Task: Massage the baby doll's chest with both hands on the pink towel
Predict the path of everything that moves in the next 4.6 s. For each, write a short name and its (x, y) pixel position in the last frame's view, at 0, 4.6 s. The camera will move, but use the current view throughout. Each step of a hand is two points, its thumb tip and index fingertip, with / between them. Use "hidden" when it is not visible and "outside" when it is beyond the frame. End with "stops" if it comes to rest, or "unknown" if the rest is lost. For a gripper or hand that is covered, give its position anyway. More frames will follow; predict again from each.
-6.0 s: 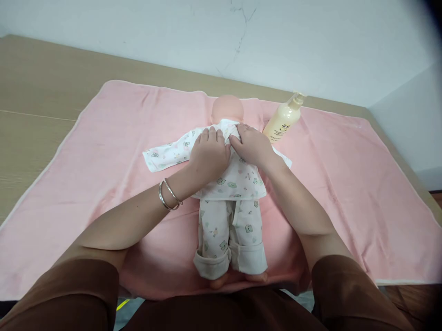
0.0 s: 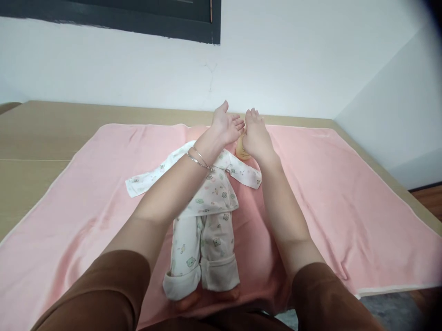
right hand: (247, 131)/(245, 112) (162, 173)/(159, 148)

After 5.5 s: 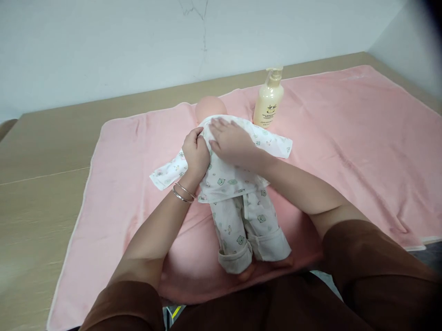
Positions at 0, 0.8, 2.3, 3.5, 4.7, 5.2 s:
left hand: (199, 138)/(205, 131) (200, 139)/(207, 131) (216, 137)/(210, 128) (212, 136)/(211, 136) (212, 135)/(210, 135) (210, 134)/(211, 141)
right hand: (211, 142)/(210, 126) (213, 150)/(209, 134) (220, 132)/(226, 128) (219, 134)/(227, 131) (219, 136)/(226, 134) (220, 136)/(226, 136)

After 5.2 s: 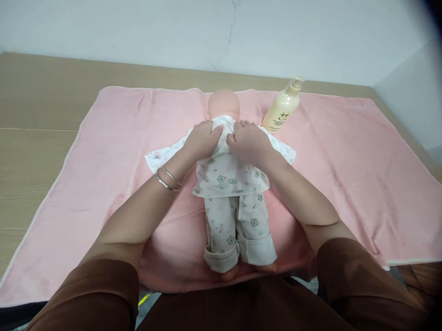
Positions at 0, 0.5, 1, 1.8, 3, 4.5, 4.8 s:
left hand: (220, 127)/(218, 134) (221, 131)/(219, 131) (225, 130)/(217, 122) (223, 134)/(221, 134) (190, 106)/(193, 96) (262, 54)/(278, 68) (244, 66)/(253, 79)
right hand: (230, 132)/(234, 133) (232, 131)/(234, 129) (232, 129)/(236, 123) (230, 129)/(232, 126) (220, 141)/(214, 133) (293, 88)/(284, 85) (292, 85)/(285, 83)

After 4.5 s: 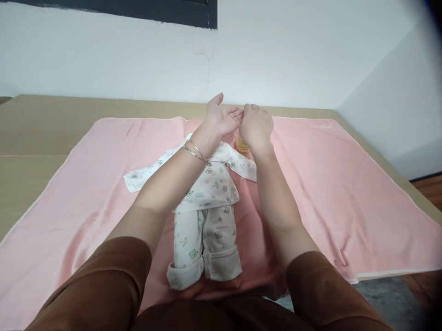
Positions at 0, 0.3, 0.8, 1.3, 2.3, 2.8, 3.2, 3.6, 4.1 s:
left hand: (220, 93)/(239, 102) (203, 103)/(217, 110) (138, 109)/(161, 100) (148, 102)/(169, 94) (158, 101)/(169, 70) unknown
right hand: (249, 116)/(245, 114) (248, 114)/(246, 113) (242, 120)/(248, 105) (156, 108)/(151, 87) (145, 116)/(143, 67) (159, 111)/(160, 81) (182, 129)/(173, 90) (194, 161)/(184, 150) (192, 165)/(188, 150)

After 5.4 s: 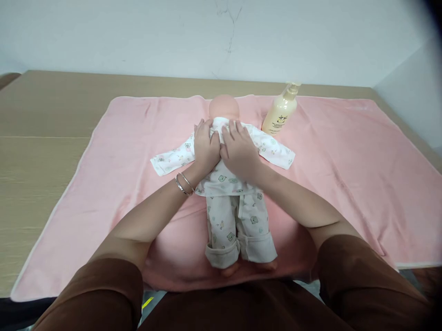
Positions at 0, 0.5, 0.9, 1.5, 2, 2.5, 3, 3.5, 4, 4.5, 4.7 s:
left hand: (214, 134)/(215, 121) (222, 139)/(221, 134) (224, 132)/(218, 125) (226, 134)/(220, 129) (228, 139)/(220, 127) (226, 137)/(218, 129) (222, 131)/(216, 133) (222, 134)/(218, 135) (222, 135)/(219, 136) (221, 135)/(221, 137) (224, 139)/(220, 131)
right hand: (224, 142)/(223, 125) (230, 143)/(231, 136) (234, 125)/(237, 121) (234, 124)/(237, 132) (234, 123)/(235, 130) (232, 124)/(236, 131) (228, 129)/(234, 128) (230, 134)/(238, 131) (229, 136)/(236, 128) (229, 137)/(236, 134) (230, 130)/(235, 135)

